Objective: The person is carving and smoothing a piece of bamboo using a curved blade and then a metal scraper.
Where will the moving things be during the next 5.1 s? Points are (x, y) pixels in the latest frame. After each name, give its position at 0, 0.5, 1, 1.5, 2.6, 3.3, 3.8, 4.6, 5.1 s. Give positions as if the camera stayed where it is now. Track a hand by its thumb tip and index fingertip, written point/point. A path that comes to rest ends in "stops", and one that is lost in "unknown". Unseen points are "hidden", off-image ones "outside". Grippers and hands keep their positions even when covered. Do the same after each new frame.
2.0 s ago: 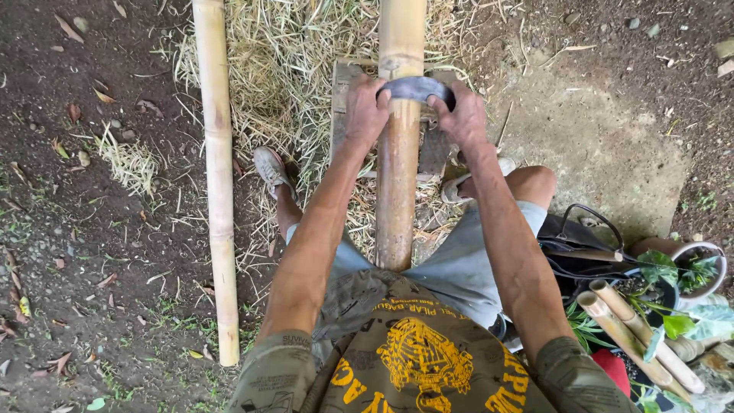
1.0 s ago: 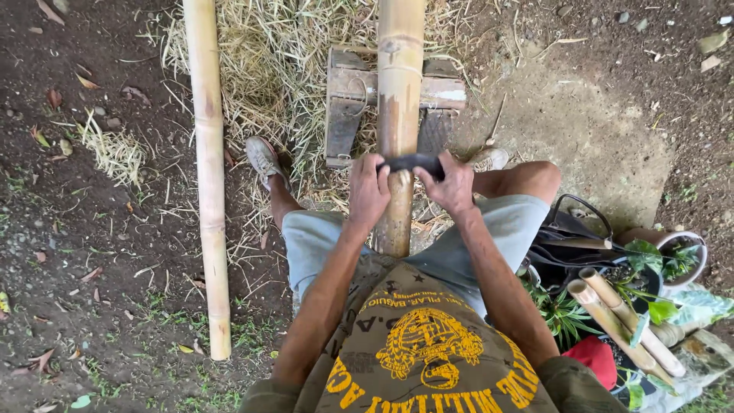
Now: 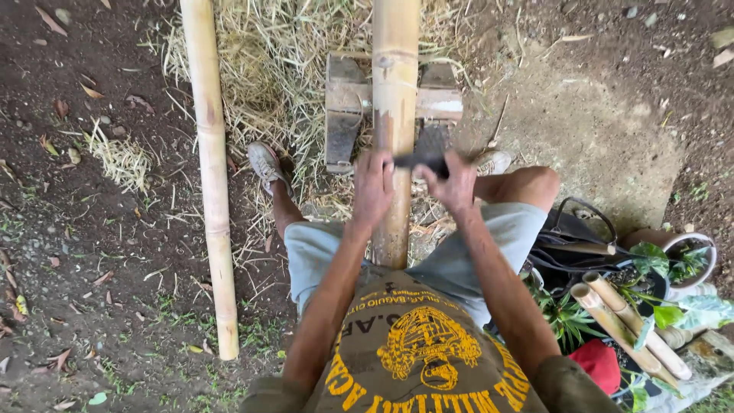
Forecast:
curved metal blade: (420, 163) (410, 114) (411, 123) (415, 134) (417, 112) (420, 172) (419, 93) (416, 188) (420, 125)
left hand: (391, 162)/(389, 158) (385, 122)/(381, 121) (383, 132)/(376, 130) (385, 136)/(379, 132) (388, 116)/(385, 109) (391, 178)/(387, 173) (393, 105)/(385, 94) (389, 199)/(380, 194) (394, 133)/(391, 130)
right hand: (416, 166)/(438, 161) (415, 124)/(434, 117) (414, 132)/(436, 119) (419, 144)/(440, 135) (423, 124)/(443, 116) (427, 178)/(442, 164) (430, 102)/(443, 82) (426, 196)/(437, 180) (425, 132)/(440, 112)

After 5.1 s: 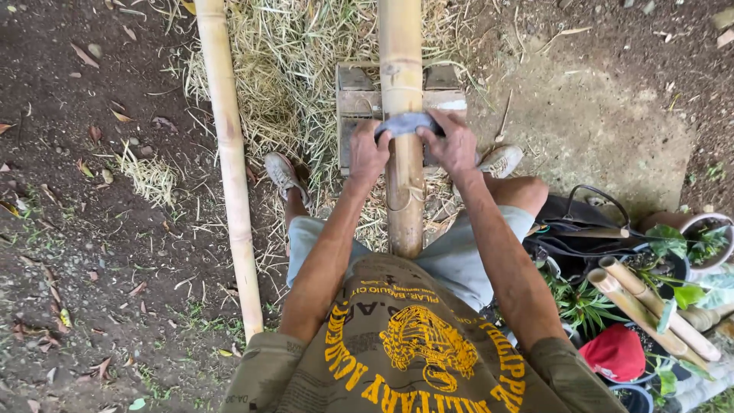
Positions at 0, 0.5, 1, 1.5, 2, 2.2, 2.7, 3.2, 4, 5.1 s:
curved metal blade: (412, 123) (410, 87) (409, 164) (410, 125) (405, 92) (403, 110) (410, 169) (404, 84) (409, 166) (404, 109)
left hand: (388, 133)/(384, 131) (385, 96)/(377, 88) (385, 171)/(378, 168) (385, 132)/(378, 131) (380, 101)/(370, 94) (378, 119)/(368, 109) (384, 179)/(373, 173) (382, 88)/(372, 73) (383, 168)/(374, 165) (382, 113)/(370, 103)
right hand: (416, 129)/(429, 108) (415, 94)/(428, 74) (414, 174)/(425, 157) (415, 133)/(434, 118) (412, 107)/(425, 97) (411, 121)/(423, 112) (414, 180)/(428, 166) (411, 99)/(424, 89) (411, 177)/(426, 169) (408, 123)/(423, 112)

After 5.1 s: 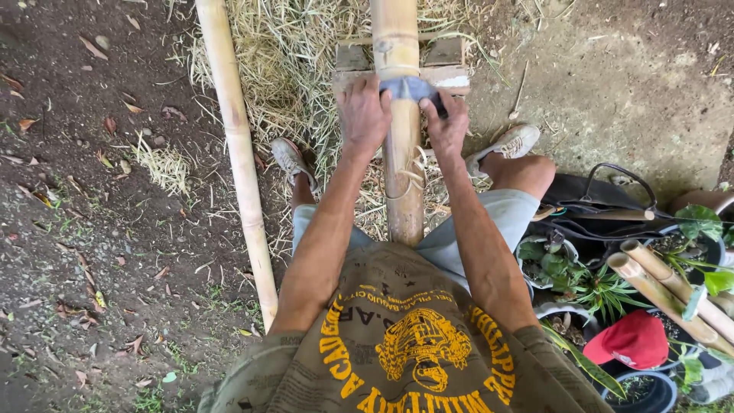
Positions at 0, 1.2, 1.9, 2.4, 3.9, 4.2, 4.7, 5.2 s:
curved metal blade: (413, 87) (431, 150) (443, 117) (420, 138) (424, 79) (423, 77) (428, 148) (424, 87)
thick bamboo pole: (400, 119) (400, 119) (400, 119) (414, 131) (412, 125) stops
left hand: (389, 93)/(376, 83) (402, 168)/(392, 140) (440, 201)/(440, 194) (430, 211)/(416, 186) (398, 87)/(389, 71) (392, 93)/(384, 85) (402, 161)/(395, 152) (391, 102)/(389, 99)
right hand: (418, 103)/(435, 90) (439, 168)/(447, 169) (456, 148)/(465, 159) (438, 157)/(448, 155) (434, 93)/(448, 72) (433, 89)/(445, 68) (438, 157)/(447, 143) (432, 98)/(445, 74)

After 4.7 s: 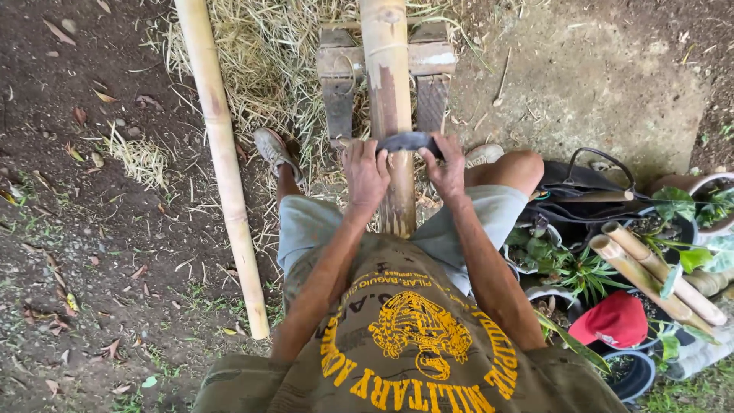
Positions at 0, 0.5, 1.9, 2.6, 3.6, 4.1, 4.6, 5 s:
curved metal blade: (411, 141) (406, 82) (409, 54) (412, 98) (408, 85) (413, 78) (421, 160) (417, 128)
left hand: (385, 153)/(379, 145) (374, 96)/(372, 93) (380, 69)/(373, 65) (379, 110)/(373, 104) (379, 98)/(373, 93) (382, 92)/(376, 84) (386, 172)/(383, 165) (386, 147)/(383, 143)
right hand: (421, 150)/(429, 136) (414, 92)/(426, 69) (423, 67)/(433, 44) (422, 108)/(433, 91) (422, 95)/(431, 73) (425, 88)/(441, 68) (432, 169)/(440, 146) (424, 136)/(434, 117)

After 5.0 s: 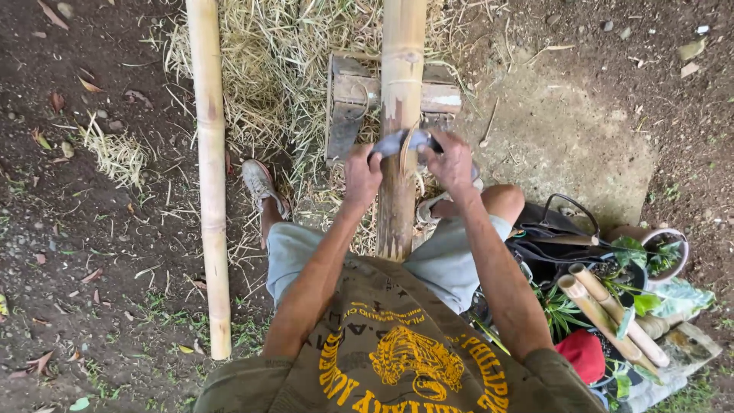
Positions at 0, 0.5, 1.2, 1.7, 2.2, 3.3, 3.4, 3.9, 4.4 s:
curved metal blade: (412, 139) (407, 75) (415, 169) (412, 85) (414, 107) (416, 91) (415, 86) (419, 144) (425, 159)
left hand: (379, 155)/(376, 151) (373, 92)/(371, 82) (379, 178)/(374, 166) (381, 99)/(377, 92) (381, 119)/(372, 111) (383, 103)/(373, 100) (383, 100)/(375, 99) (386, 158)/(377, 154) (393, 196)/(380, 171)
right hand: (418, 147)/(429, 129) (417, 89)/(429, 70) (429, 173)/(434, 156) (428, 93)/(436, 80) (424, 116)/(438, 99) (430, 94)/(441, 83) (429, 95)/(440, 78) (430, 153)/(440, 137) (438, 177)/(451, 168)

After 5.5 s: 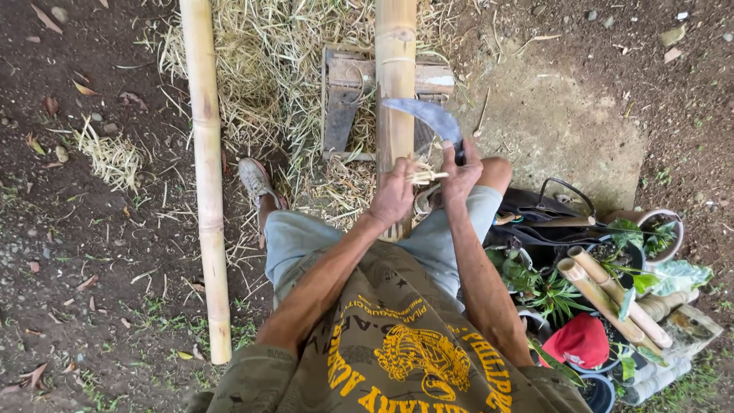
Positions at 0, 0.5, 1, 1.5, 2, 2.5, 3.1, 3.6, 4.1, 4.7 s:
curved metal blade: (434, 115) (404, 113) (405, 73) (400, 62) (399, 133) (400, 148) (407, 59) (405, 139) (402, 150) (400, 159)
left hand: (412, 169)/(416, 169) (348, 144)/(343, 123) (377, 85)/(372, 86) (374, 73)/(368, 70) (372, 139)/(365, 131) (372, 151)/(367, 149) (375, 69)/(370, 62) (374, 146)/(370, 143) (376, 185)/(366, 176) (419, 210)/(407, 197)
right hand: (447, 141)/(453, 140) (426, 130)/(439, 120) (414, 79)/(429, 74) (408, 71)/(424, 59) (406, 141)/(423, 137) (408, 154)/(424, 146) (422, 66)/(436, 62) (417, 144)/(431, 144) (413, 158)/(430, 154) (407, 171)/(419, 153)

